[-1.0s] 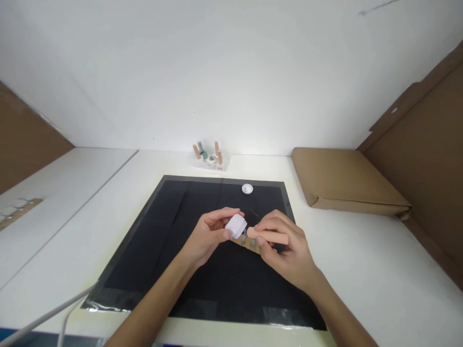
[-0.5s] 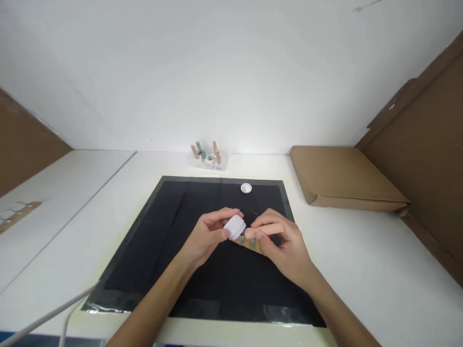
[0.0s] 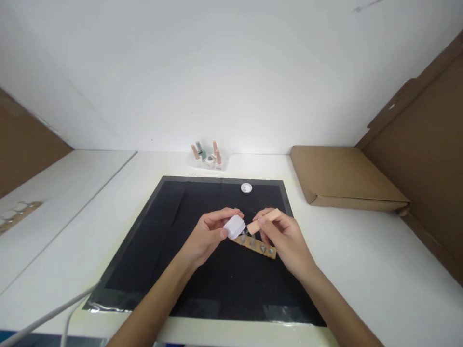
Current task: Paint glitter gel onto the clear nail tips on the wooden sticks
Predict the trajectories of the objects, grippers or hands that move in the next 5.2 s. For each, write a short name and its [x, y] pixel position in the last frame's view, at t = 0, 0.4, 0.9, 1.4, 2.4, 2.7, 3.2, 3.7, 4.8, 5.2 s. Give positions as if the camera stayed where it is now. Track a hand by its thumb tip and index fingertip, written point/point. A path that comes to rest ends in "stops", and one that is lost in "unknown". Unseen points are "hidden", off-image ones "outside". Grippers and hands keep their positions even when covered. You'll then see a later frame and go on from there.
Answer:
small white gel jar: [234, 227] [221, 207] [219, 207] stops
peach-handled gel brush: [263, 221] [265, 217] [273, 209] [277, 209] [289, 210] [285, 211] [280, 209] [274, 213] [277, 223] [280, 232]
clear nail tip on a small stand: hidden [238, 212] [238, 212] [238, 212] [238, 212] [237, 212] [226, 208] [239, 220] [243, 229] [244, 235]
left hand: [228, 232]/[236, 213] [218, 209]/[219, 195] [220, 212]/[219, 201] [211, 217]/[213, 191] [235, 217]/[237, 203] [236, 216]/[237, 202] [229, 211]/[225, 197] [239, 222]/[228, 212] [245, 231]/[241, 231] [244, 233]/[244, 234]
right hand: [257, 216]/[257, 232] [262, 208]/[259, 225] [270, 202]/[266, 210] [276, 202]/[272, 211] [289, 203]/[281, 213] [285, 202]/[277, 213] [279, 202]/[272, 210] [276, 212]/[268, 215] [278, 223]/[263, 219] [276, 230]/[265, 230]

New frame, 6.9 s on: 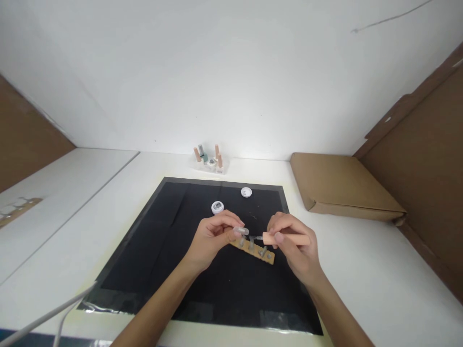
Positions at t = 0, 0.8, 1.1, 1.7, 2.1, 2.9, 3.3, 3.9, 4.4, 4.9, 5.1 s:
peach-handled gel brush: [284, 239] [280, 240] [276, 238] [281, 241] [281, 244] [281, 246] [280, 226] [278, 225] [273, 228] [273, 224] [277, 220]
clear nail tip on a small stand: [242, 231] [243, 228] [243, 226] [247, 230] [247, 229] [246, 226] [246, 229] [250, 232] [253, 238] stops
left hand: [244, 232]/[241, 230] [244, 229]/[243, 230] [244, 230]/[241, 229] [247, 232]/[244, 232] [248, 231]/[244, 232] [246, 229]/[243, 231] [246, 228]/[244, 232] [247, 233]/[243, 236] [249, 239]/[249, 243] [251, 243]/[251, 248] [249, 239]/[249, 244]
right hand: [273, 231]/[273, 241] [269, 231]/[270, 243] [264, 234]/[267, 241] [268, 231]/[271, 243] [268, 234]/[271, 248] [268, 234]/[270, 250] [272, 226]/[268, 220] [277, 219]/[276, 235] [267, 223]/[268, 242] [267, 219]/[267, 235] [274, 215]/[271, 229]

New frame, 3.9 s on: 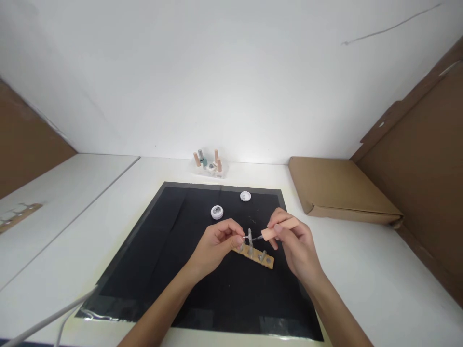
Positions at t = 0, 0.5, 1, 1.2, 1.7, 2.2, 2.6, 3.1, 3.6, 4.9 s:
peach-handled gel brush: [277, 228] [272, 232] [272, 227] [275, 224] [274, 235] [281, 226] [272, 236] [276, 230] [272, 234] [272, 234]
clear nail tip on a small stand: [250, 236] [252, 242] [253, 247] [253, 244] [250, 238] [247, 239] [246, 237] [245, 240] [245, 238] [240, 238]
left hand: [247, 237]/[243, 241] [249, 243]/[248, 247] [250, 247]/[250, 252] [249, 243]/[248, 248] [248, 236]/[248, 240] [246, 235]/[244, 241] [247, 233]/[244, 239] [247, 236]/[244, 242] stops
right hand: [275, 223]/[274, 239] [265, 227]/[267, 246] [266, 223]/[266, 238] [272, 219]/[270, 233] [271, 231]/[268, 248] [279, 223]/[275, 234] [268, 236]/[265, 247] [274, 229]/[268, 237] [270, 237]/[265, 244] [265, 235]/[261, 237]

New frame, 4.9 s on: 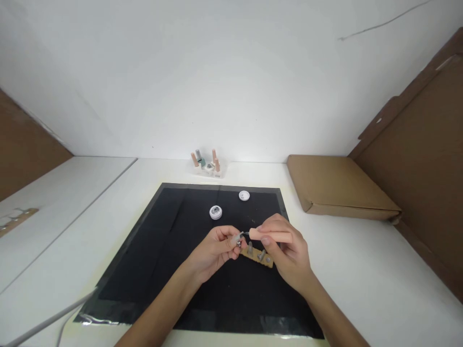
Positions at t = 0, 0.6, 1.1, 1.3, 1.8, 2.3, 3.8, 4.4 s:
peach-handled gel brush: [269, 235] [265, 243] [276, 234] [267, 241] [276, 229] [268, 234] [265, 231] [264, 233]
clear nail tip on a small stand: [237, 239] [238, 237] [240, 238] [243, 238] [243, 240] [246, 240] [250, 243] [249, 243]
right hand: [262, 236]/[257, 238] [256, 246]/[250, 244] [269, 232]/[267, 244] [260, 243]/[257, 253] [271, 226]/[269, 239] [262, 231]/[261, 245] [256, 230]/[264, 247] [255, 232]/[266, 249]

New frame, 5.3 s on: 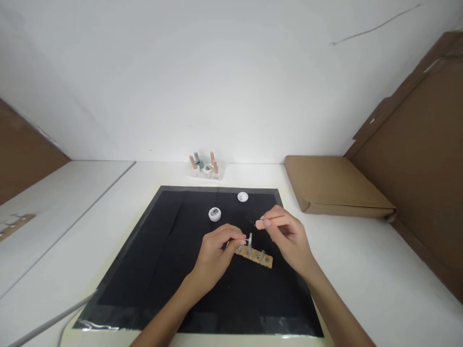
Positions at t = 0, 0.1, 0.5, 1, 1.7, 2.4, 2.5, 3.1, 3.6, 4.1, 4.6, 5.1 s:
peach-handled gel brush: [271, 223] [270, 231] [271, 222] [270, 227] [272, 226] [273, 228] [274, 232] [276, 223] [273, 220] [282, 209] [285, 234] [305, 311]
clear nail tip on a small stand: [250, 240] [249, 239] [249, 240] [247, 243] [246, 241] [242, 238] [242, 238] [240, 241] [241, 242] [240, 230] [238, 253] [277, 314]
left hand: [241, 236]/[247, 243] [241, 236]/[246, 243] [244, 238]/[246, 244] [246, 240]/[244, 242] [246, 240]/[244, 243] [245, 238]/[243, 243] [244, 236]/[242, 243] [244, 240]/[242, 244] [246, 241]/[242, 246] [240, 237]/[242, 229] [243, 257]/[240, 250] [279, 320]/[275, 310]
right hand: [267, 220]/[264, 233] [263, 226]/[266, 243] [267, 221]/[263, 231] [266, 224]/[262, 236] [270, 223]/[265, 233] [270, 228]/[265, 238] [269, 233]/[265, 243] [274, 222]/[269, 230] [272, 218]/[265, 226] [274, 208]/[267, 201] [267, 242]/[268, 231] [279, 324]/[284, 309]

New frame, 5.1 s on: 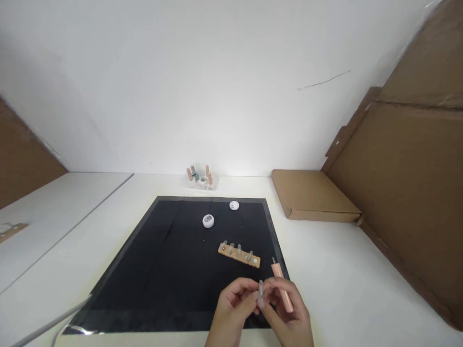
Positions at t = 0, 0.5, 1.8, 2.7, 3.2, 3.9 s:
peach-handled gel brush: [281, 285] [278, 264] [277, 249] [271, 249] stops
clear nail tip on a small stand: [260, 290] [261, 271] [263, 252] [257, 251] stops
left hand: [261, 291]/[260, 289] [263, 274]/[257, 265] [223, 267]/[215, 248] [226, 269]/[220, 251] stops
right hand: [262, 297]/[266, 287] [264, 272]/[265, 268] [266, 253]/[266, 250] [261, 253]/[261, 248] [261, 254]/[259, 249] [263, 256]/[262, 247]

